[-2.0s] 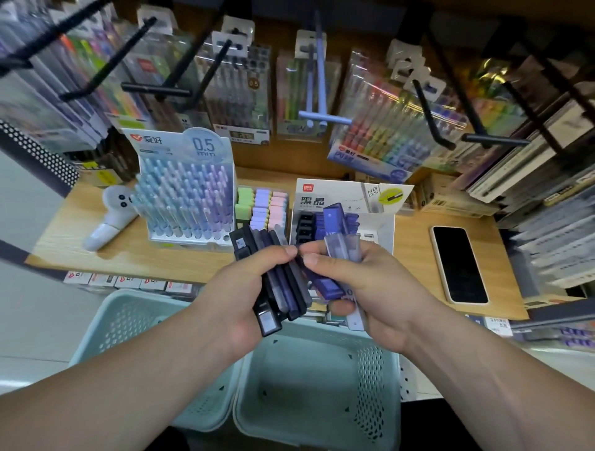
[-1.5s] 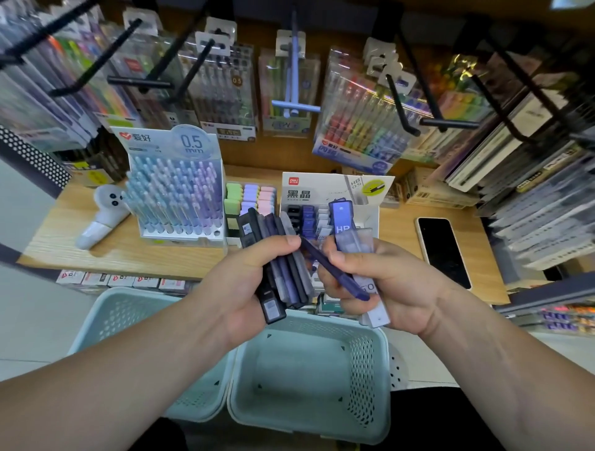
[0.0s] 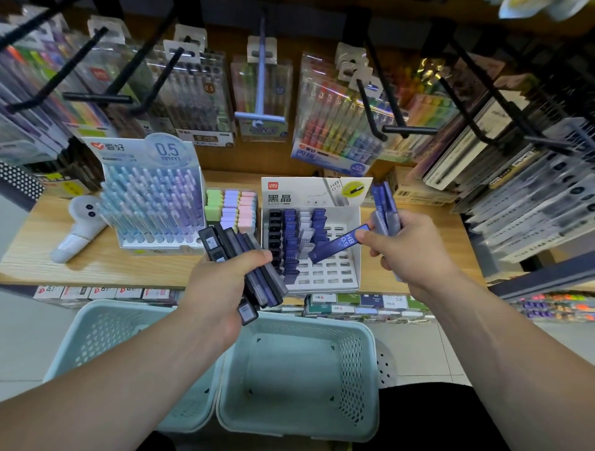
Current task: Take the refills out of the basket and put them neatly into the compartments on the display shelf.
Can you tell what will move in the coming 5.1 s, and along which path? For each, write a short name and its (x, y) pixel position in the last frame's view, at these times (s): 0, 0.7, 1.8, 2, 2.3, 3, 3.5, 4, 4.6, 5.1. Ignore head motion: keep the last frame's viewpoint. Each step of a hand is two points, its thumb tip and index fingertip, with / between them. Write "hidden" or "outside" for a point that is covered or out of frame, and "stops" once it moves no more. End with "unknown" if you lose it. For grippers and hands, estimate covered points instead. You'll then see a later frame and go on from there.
bunch of dark refill cases: (244, 269) (232, 273) (241, 278) (251, 283) (265, 285) (245, 273) (249, 272) (249, 272) (248, 275) (235, 279)
blue refill case: (338, 244) (327, 250) (318, 256) stops
translucent white refill case: (391, 221) hidden (342, 245) (323, 249) (309, 243) (300, 238) (296, 220) (281, 254) (334, 248) (317, 251)
blue refill case: (386, 202) (345, 223) (339, 206) (331, 209) (331, 206) (341, 219) (354, 208) (300, 245) (346, 206) (329, 222)
blue refill case: hidden hidden hidden hidden hidden hidden hidden (308, 230) (316, 226) (321, 224)
translucent white refill case: hidden hidden (352, 246) (337, 255) (323, 255) (320, 271) (344, 272) hidden hidden hidden
left hand: (274, 256)/(261, 250) (260, 258)/(254, 252) (271, 265)/(267, 258) (281, 273)/(278, 265) (296, 278)/(294, 264) (275, 260)/(268, 254) (280, 261)/(275, 256) (281, 265)/(281, 250) (279, 267)/(277, 262) (269, 272)/(265, 266)
right hand: (357, 233)/(367, 231) (336, 241)/(341, 239) (333, 221)/(319, 228) (317, 225)/(303, 227) (312, 222)/(304, 216) (310, 227)/(312, 222) (317, 221)/(332, 209) (286, 280)/(279, 237) (335, 222)/(331, 217) (320, 237)/(326, 238)

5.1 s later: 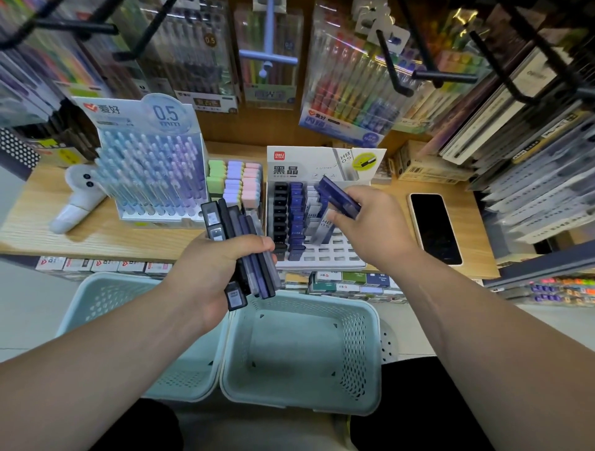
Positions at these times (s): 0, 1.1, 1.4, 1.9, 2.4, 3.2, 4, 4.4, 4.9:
bunch of dark refill cases: (239, 252) (228, 257) (240, 254) (260, 249) (262, 248) (269, 248) (259, 250) stops
translucent white refill case: (324, 226) (312, 236) stops
blue refill case: (338, 196) (329, 187) (330, 200) (317, 231) (307, 241) (375, 208) (335, 237) (327, 244) (327, 244)
blue refill case: (330, 198) (319, 185) (316, 181) (306, 197) (296, 213) (392, 165) (350, 210) (340, 222) (346, 204)
translucent white refill case: hidden hidden (347, 243) (353, 270) (348, 278) (422, 236) hidden hidden (387, 229)
left hand: (275, 246)/(270, 240) (261, 249)/(258, 241) (272, 249)/(268, 239) (298, 244)/(294, 240) (296, 243)/(295, 227) (310, 245)/(294, 230) (302, 246)/(288, 237) (291, 247)/(282, 238) (293, 250)/(280, 239)
right hand: (328, 212)/(335, 213) (316, 196)/(324, 208) (324, 178)/(304, 201) (306, 210)/(303, 228) (298, 221)/(293, 230) (371, 178)/(374, 177) (340, 229)/(360, 226) (331, 241)/(356, 237) (336, 208)/(336, 212)

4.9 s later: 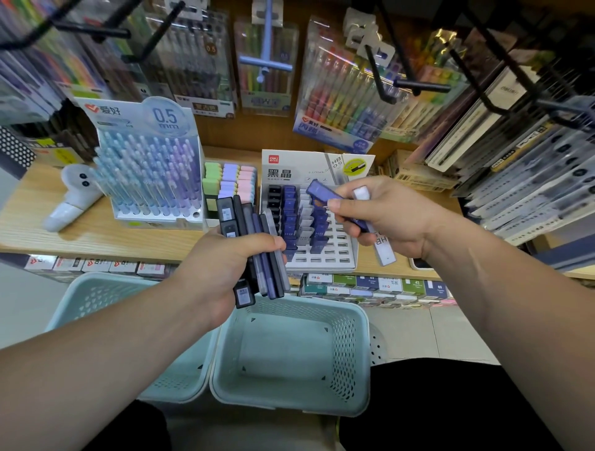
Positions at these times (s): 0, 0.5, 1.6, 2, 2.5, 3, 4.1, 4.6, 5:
bunch of dark refill cases: (249, 249) (243, 253) (238, 255) (236, 255) (238, 257) (238, 256) (239, 258) (243, 258) (236, 259)
blue refill case: (337, 205) (344, 230) (323, 244) (319, 243) (319, 245) (318, 247) (317, 253) stops
translucent white refill case: (375, 228) (389, 233) (340, 226) (339, 227) (338, 228) (338, 232) (306, 218) (291, 254) (318, 235)
left hand: (286, 247)/(273, 238) (283, 251)/(271, 240) (279, 252)/(262, 239) (275, 251)/(261, 239) (277, 255)/(262, 241) (272, 255)/(262, 243) (271, 255)/(264, 243) (274, 256)/(273, 237) (268, 255)/(260, 243)
right hand: (327, 207)/(327, 211) (352, 234)/(348, 222) (323, 246)/(324, 233) (323, 242)/(329, 235) (323, 246)/(328, 236) (319, 248)/(323, 243) (321, 236)/(302, 199) (291, 258)/(270, 234) (320, 221)/(316, 205)

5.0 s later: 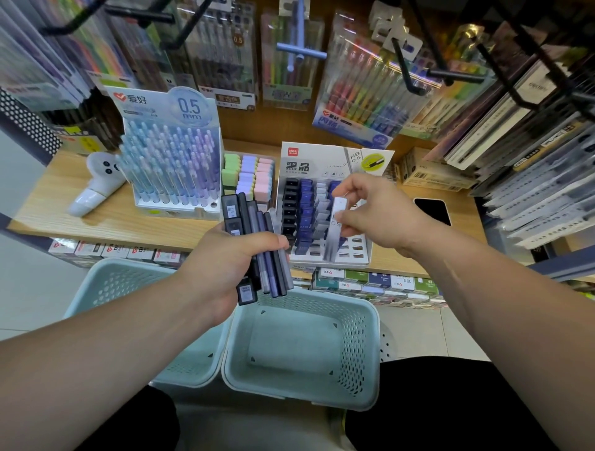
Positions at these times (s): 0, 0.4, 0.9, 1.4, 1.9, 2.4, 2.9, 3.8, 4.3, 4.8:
translucent white refill case: (335, 229) (322, 233) (319, 234) (319, 236) hidden hidden hidden hidden hidden hidden
translucent white refill case: hidden hidden hidden (274, 249) (287, 259) (321, 232) (326, 240) (320, 237) (320, 241) (318, 245)
left hand: (287, 245)/(278, 234) (280, 244)/(271, 232) (281, 242)/(274, 233) (279, 242)/(272, 232) (290, 247)/(296, 233) (287, 250)/(285, 239) (282, 245)/(280, 233) stops
right hand: (337, 215)/(334, 198) (325, 223)/(324, 216) (325, 228)/(321, 222) (325, 226)/(319, 223) (276, 221)/(278, 224) (310, 202)/(327, 205) (326, 225)/(328, 235) (325, 234)/(323, 229) (324, 234)/(317, 231) (323, 233)/(321, 235)

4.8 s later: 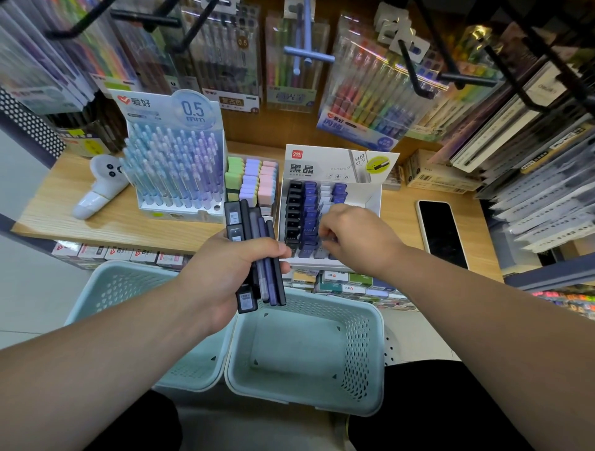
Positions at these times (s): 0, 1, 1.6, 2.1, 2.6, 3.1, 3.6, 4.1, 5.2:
bunch of dark refill cases: (254, 256) (248, 257) (264, 256) (264, 259) (257, 255) (274, 245) (271, 240) stops
black refill case: hidden (272, 266) (289, 267) (303, 223) (343, 196) (359, 181) (350, 189) (351, 188) hidden
blue refill case: hidden hidden (278, 265) (278, 262) (274, 258) (289, 249) (287, 243) (287, 243) (292, 245)
translucent white refill case: hidden hidden (265, 265) (266, 263) (263, 260) (280, 249) (279, 243) (279, 243) (284, 244)
left hand: (287, 250)/(280, 236) (281, 249)/(277, 241) (293, 252)/(304, 242) (295, 251)/(302, 244) (290, 243)/(291, 238) (308, 229)/(305, 227) (304, 223)/(302, 221) (304, 225)/(301, 222) (314, 228)/(308, 224)
right hand: (327, 236)/(325, 239) (312, 234)/(313, 231) (281, 229)/(289, 230) (313, 194)/(304, 185) (364, 185)/(361, 166) (368, 174)/(362, 165) (359, 181)/(353, 176) (363, 178)/(354, 173) (325, 163)/(338, 179)

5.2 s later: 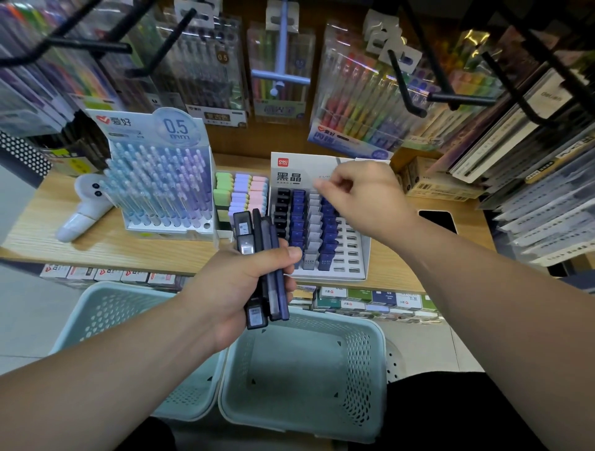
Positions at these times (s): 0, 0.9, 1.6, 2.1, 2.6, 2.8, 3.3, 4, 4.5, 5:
blue refill case: (280, 273) (303, 222) (345, 223) (361, 194) (355, 204) (355, 205) (353, 207) hidden hidden hidden
translucent white refill case: (271, 273) (272, 268) (273, 266) (272, 267) (273, 268) (271, 267) (275, 270) (292, 242) (306, 261) (358, 213)
left hand: (302, 256)/(296, 250) (295, 255)/(293, 249) (295, 246)/(291, 243) (293, 247)/(290, 242) (294, 248)/(290, 243) (292, 249)/(289, 244) (298, 250)/(294, 245) (307, 259)/(311, 251) (296, 249)/(289, 248) (293, 247)/(289, 244)
right hand: (315, 179)/(331, 195) (307, 191)/(306, 189) (343, 213)/(327, 193) (369, 183)/(367, 175) (365, 197)/(360, 192) (366, 197)/(359, 193) (359, 202)/(362, 200) (282, 211)/(299, 221) (321, 270)/(315, 254) (364, 194)/(356, 182)

